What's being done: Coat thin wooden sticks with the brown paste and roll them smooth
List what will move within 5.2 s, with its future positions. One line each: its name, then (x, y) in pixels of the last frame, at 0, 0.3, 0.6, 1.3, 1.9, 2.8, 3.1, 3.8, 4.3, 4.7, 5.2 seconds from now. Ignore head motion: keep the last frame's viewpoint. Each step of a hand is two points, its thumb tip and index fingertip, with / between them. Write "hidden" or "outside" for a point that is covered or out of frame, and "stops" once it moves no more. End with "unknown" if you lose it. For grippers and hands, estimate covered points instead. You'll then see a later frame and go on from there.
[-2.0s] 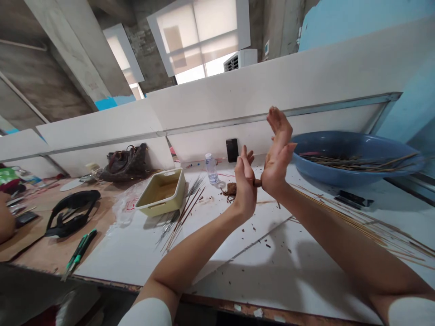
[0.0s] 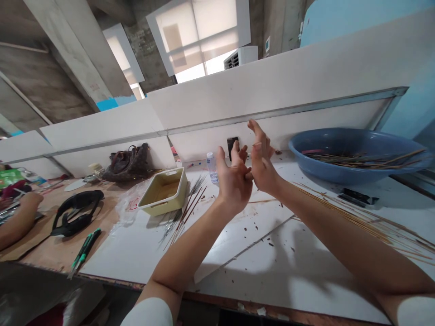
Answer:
small piece of brown paste: (249, 176) (240, 177) (238, 180) hidden hidden hidden hidden hidden (219, 203) stops
thin wooden stick: (261, 201) (261, 201) (261, 201) (261, 201) (261, 201) (261, 201) (261, 201) (261, 201) (261, 201) (254, 199) (253, 216)
left hand: (220, 147)/(237, 138) (207, 141)/(225, 131) (205, 141)/(219, 129) (222, 143)/(238, 130) (223, 144)/(239, 135) unknown
right hand: (257, 147)/(250, 118) (244, 156)/(240, 127) (240, 162)/(235, 133) (236, 171)/(232, 129) (234, 166)/(231, 129) unknown

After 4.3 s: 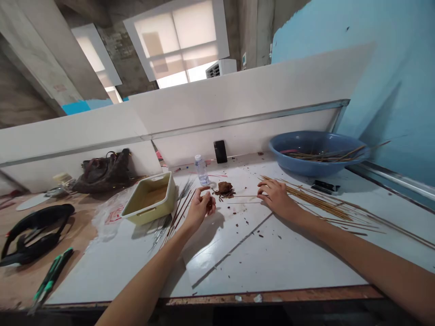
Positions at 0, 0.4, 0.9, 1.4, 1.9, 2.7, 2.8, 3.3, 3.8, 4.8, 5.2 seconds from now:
small piece of brown paste: (210, 202) (212, 204) (213, 204) (215, 204) (216, 205) (219, 206) (220, 207) (222, 211) (224, 213) stops
thin wooden stick: (246, 196) (248, 185) (244, 196) (244, 197) (243, 197) (243, 200) (244, 201) (243, 205) (242, 207) stops
left hand: (214, 191)/(211, 190) (215, 193)/(212, 192) (223, 203)/(223, 197) (224, 206)/(222, 200) (222, 205)/(223, 198) (225, 208)/(224, 204) (226, 208)/(225, 203) (227, 213)/(227, 208) (229, 217)/(231, 212) stops
right hand: (258, 194)/(257, 196) (267, 186)/(265, 189) (262, 194)/(261, 196) (261, 197)/(259, 199) (260, 197)/(259, 199) (262, 199)/(259, 201) (262, 199)/(259, 201) (262, 201)/(258, 203) (260, 204)/(255, 206) (255, 210)/(250, 212) (255, 210)/(249, 211)

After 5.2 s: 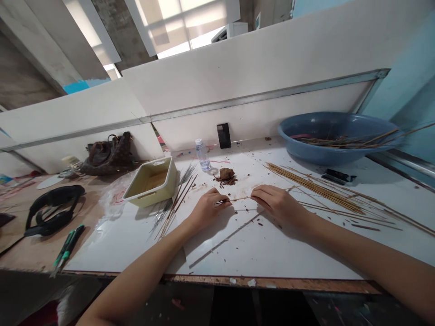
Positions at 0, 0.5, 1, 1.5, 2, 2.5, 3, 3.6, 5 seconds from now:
small piece of brown paste: (226, 201) (228, 198) (233, 203) (241, 209) stops
thin wooden stick: (241, 198) (243, 197) (240, 202) (234, 209) stops
left hand: (229, 202)/(231, 202) (229, 202)/(230, 200) (234, 203)/(235, 202) (241, 211)/(242, 205) (242, 212)/(243, 210) (240, 212)/(241, 207) (240, 210)/(241, 210) (238, 209)/(236, 197) (242, 213)/(244, 207)
right hand: (255, 199)/(249, 200) (257, 197)/(251, 199) (246, 210)/(240, 200) (245, 214)/(239, 208) (246, 216)/(242, 216) (247, 214)/(241, 212) (247, 215)/(242, 213) (247, 215)/(241, 208) (248, 219)/(245, 214)

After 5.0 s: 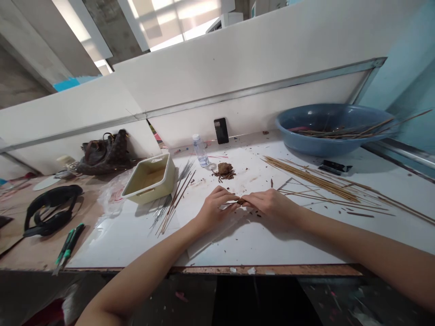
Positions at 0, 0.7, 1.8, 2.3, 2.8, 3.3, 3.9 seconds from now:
right hand: (246, 211)/(243, 206) (247, 207)/(237, 202) (248, 208)/(236, 201) (248, 207)/(236, 199) (248, 204)/(235, 199) (245, 205)/(235, 197) (248, 204)/(236, 201)

